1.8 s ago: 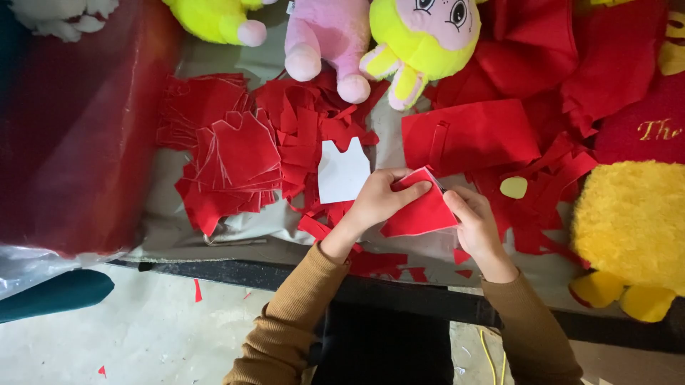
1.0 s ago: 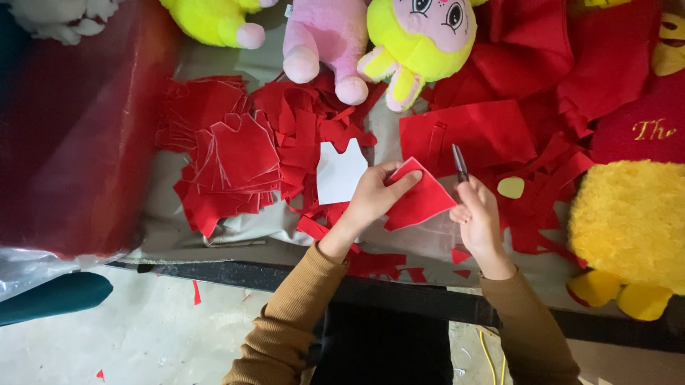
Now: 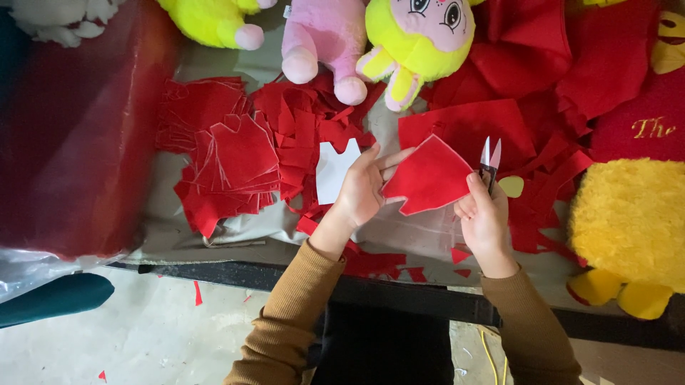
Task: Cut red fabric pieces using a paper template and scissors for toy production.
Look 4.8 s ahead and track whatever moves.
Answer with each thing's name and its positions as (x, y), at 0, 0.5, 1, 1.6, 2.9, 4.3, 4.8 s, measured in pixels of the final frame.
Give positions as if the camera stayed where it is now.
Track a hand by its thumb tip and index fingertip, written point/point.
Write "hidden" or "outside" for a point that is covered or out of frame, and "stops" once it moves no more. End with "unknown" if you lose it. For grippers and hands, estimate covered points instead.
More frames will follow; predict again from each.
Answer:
red vest-shaped fabric cutout: (430, 175) (432, 175) (432, 175) (432, 175) (411, 167) hidden (237, 142)
black-handled thread snips: (489, 167) (494, 166) (494, 165) (495, 165) (463, 173) (442, 173) (501, 156)
left hand: (377, 141)/(412, 150) (374, 143)/(412, 149) (372, 143)/(410, 145) (370, 142)/(407, 144) (370, 143)/(382, 147) (255, 121)/(206, 94) (274, 135)/(252, 117)
right hand: (472, 175)/(477, 192) (474, 173)/(481, 192) (475, 172)/(480, 189) (476, 171)/(480, 185) (443, 184)/(453, 197) (426, 186)/(422, 183) (470, 162)/(482, 166)

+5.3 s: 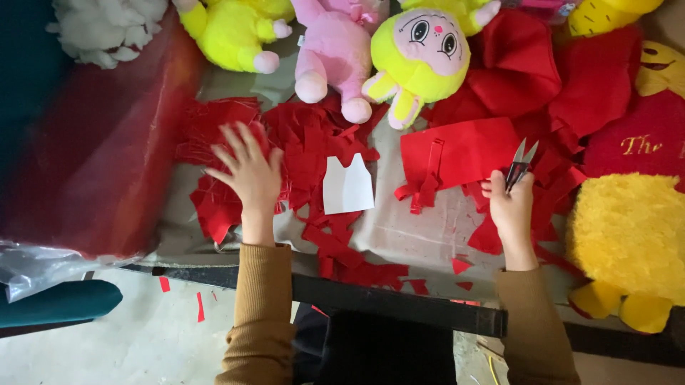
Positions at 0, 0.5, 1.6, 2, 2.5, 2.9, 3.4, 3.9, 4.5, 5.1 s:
black-handled thread snips: (519, 166) (529, 169) (558, 172) (521, 169) (512, 162) (438, 216) (419, 241) (417, 235) stops
long red fabric strip: (460, 153) (472, 159) (482, 168) (461, 166) (460, 167) (463, 163) (461, 164) (459, 165) stops
left hand: (280, 151)/(240, 124) (414, 202)/(408, 161) (353, 155)/(343, 150) (405, 191)/(404, 178) (407, 221)/(394, 211) (405, 201)/(399, 200) (398, 202)/(398, 199) (402, 207)/(401, 208) (401, 211)/(400, 215) (400, 211)/(400, 215)
right hand: (496, 171)/(506, 174) (493, 172)/(509, 175) (524, 174)/(539, 178) (495, 179)/(504, 179) (514, 173)/(497, 182) (441, 216)/(428, 231) (416, 244)/(412, 253) (413, 231)/(409, 247) stops

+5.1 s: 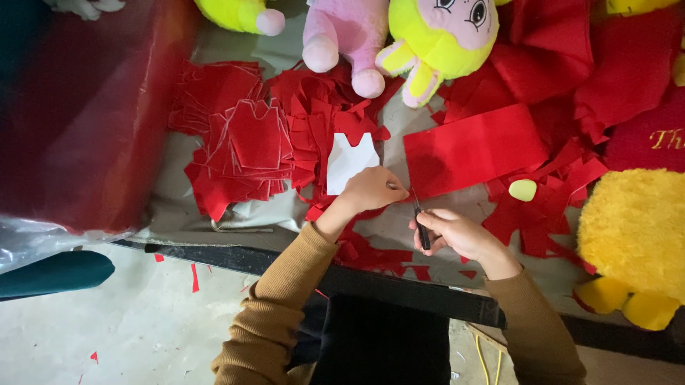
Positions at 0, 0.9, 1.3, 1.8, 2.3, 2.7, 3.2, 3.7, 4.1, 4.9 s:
black-handled thread snips: (420, 219) (418, 220) (418, 221) (418, 220) (418, 214) (417, 216) (416, 217) (453, 170) (442, 168) (441, 169)
left hand: (407, 193)/(406, 196) (408, 193)/(403, 195) (407, 194)/(404, 197) (403, 194)/(401, 199) (395, 198)/(392, 202) (340, 122)/(340, 119) (319, 108)/(323, 95) (398, 165)/(390, 159) (358, 127)/(352, 129) (400, 169)/(397, 152)
right hand: (416, 211)/(415, 232) (413, 213)/(412, 232) (413, 213)/(414, 234) (414, 211)/(412, 232) (416, 206)/(413, 227) (415, 208)/(412, 226) (414, 210)/(410, 225) (441, 181)/(439, 179) (436, 181)/(440, 182) (433, 183)/(438, 185)

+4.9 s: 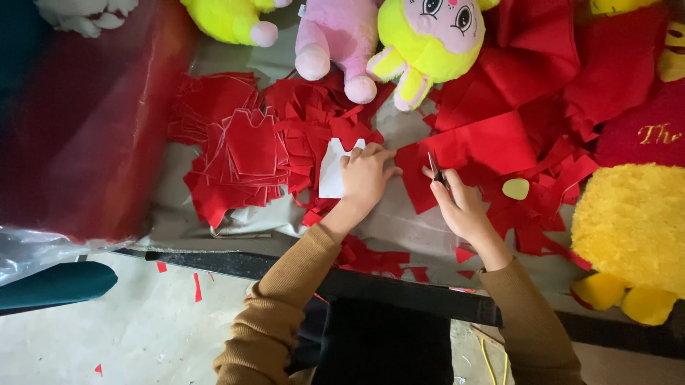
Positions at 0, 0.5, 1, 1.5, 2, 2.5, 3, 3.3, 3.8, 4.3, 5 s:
black-handled thread snips: (436, 171) (436, 171) (435, 172) (436, 173) (526, 154) (524, 158) (616, 29) (530, 81) (556, 87) (483, 162) (562, 161)
long red fabric strip: (467, 155) (467, 155) (468, 155) (468, 159) (469, 178) (462, 182) (486, 126) (451, 160) (458, 162) (469, 147) (495, 165)
left hand: (397, 172)/(393, 156) (374, 150)/(372, 151) (396, 171)/(389, 167) (349, 142)/(345, 142) (426, 196)/(422, 176) (428, 230)/(437, 213) (432, 188)/(432, 185) (421, 197)/(408, 206) (428, 209)/(410, 208) (451, 228)/(462, 221) (433, 210)/(447, 208)
right hand: (428, 185)/(433, 187) (427, 185)/(433, 186) (432, 186)/(438, 187) (425, 186)/(431, 187) (497, 172)/(490, 186) (523, 120)/(519, 152) (560, 37)/(596, 42) (507, 94)/(520, 89) (514, 78)/(537, 87) (434, 176)/(467, 163) (521, 165)/(541, 163)

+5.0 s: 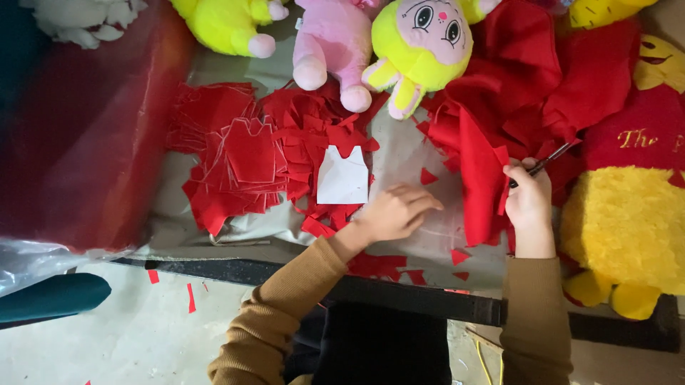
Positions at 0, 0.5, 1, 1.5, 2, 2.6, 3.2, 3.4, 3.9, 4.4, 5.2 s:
black-handled thread snips: (544, 163) (548, 164) (506, 160) (507, 159) (503, 158) (562, 148) (532, 168) stops
white paper vest template: (342, 178) (342, 178) (342, 178) (342, 178) (355, 172) (394, 163) (426, 160) (432, 174) (417, 186) (445, 197) (419, 203)
long red fabric strip: (479, 166) (480, 161) (444, 159) (463, 141) stops
left hand: (424, 212)/(437, 209) (422, 194)/(431, 189) (415, 207)/(419, 185) (350, 172)/(332, 155) (377, 207)/(363, 151) (366, 150)/(369, 143) (372, 147)/(384, 146) (384, 163)/(408, 158) (396, 165)/(410, 155) (416, 208)/(426, 178) (380, 180)/(382, 172)
right hand: (505, 167)/(525, 165) (510, 166)/(532, 165) (477, 172)/(491, 169) (487, 170)/(495, 166) (486, 168)/(496, 169) (556, 169)/(562, 157) (430, 199)/(443, 163) (442, 183)/(432, 181) (409, 198)/(412, 173) (463, 190)/(466, 189) (430, 201)/(436, 197)

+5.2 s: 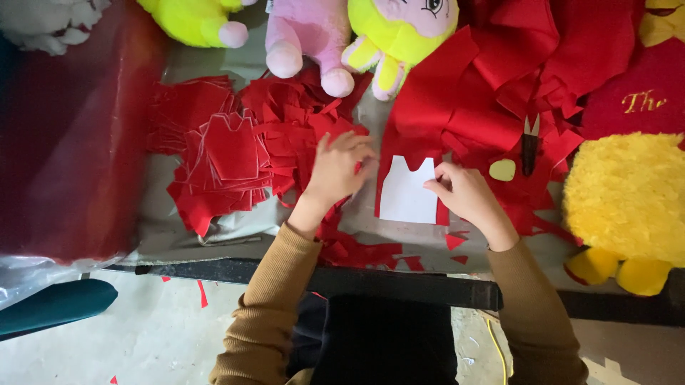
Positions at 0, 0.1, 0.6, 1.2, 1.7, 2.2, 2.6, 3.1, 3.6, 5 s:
pale yellow tailor's chalk: (502, 170) (502, 170) (502, 170) (502, 170) (502, 170) (502, 170) (502, 169) (442, 201) (437, 218) (424, 214)
left hand: (372, 167)/(373, 159) (366, 152)/(353, 158) (389, 200)/(400, 156) (399, 199)/(405, 164) (397, 206)/(405, 178) (397, 211)/(408, 185) (399, 211)/(411, 185) (400, 211)/(406, 186) (400, 213)/(405, 187) (397, 208)/(402, 192)
right hand: (425, 185)/(432, 181) (429, 182)/(437, 181) (440, 180)/(447, 181) (440, 182)/(446, 180) (433, 183)/(442, 176) (434, 186)/(444, 170) (504, 176)/(506, 163) (450, 210)/(448, 204) (447, 226)/(452, 224) (436, 221)/(437, 218)

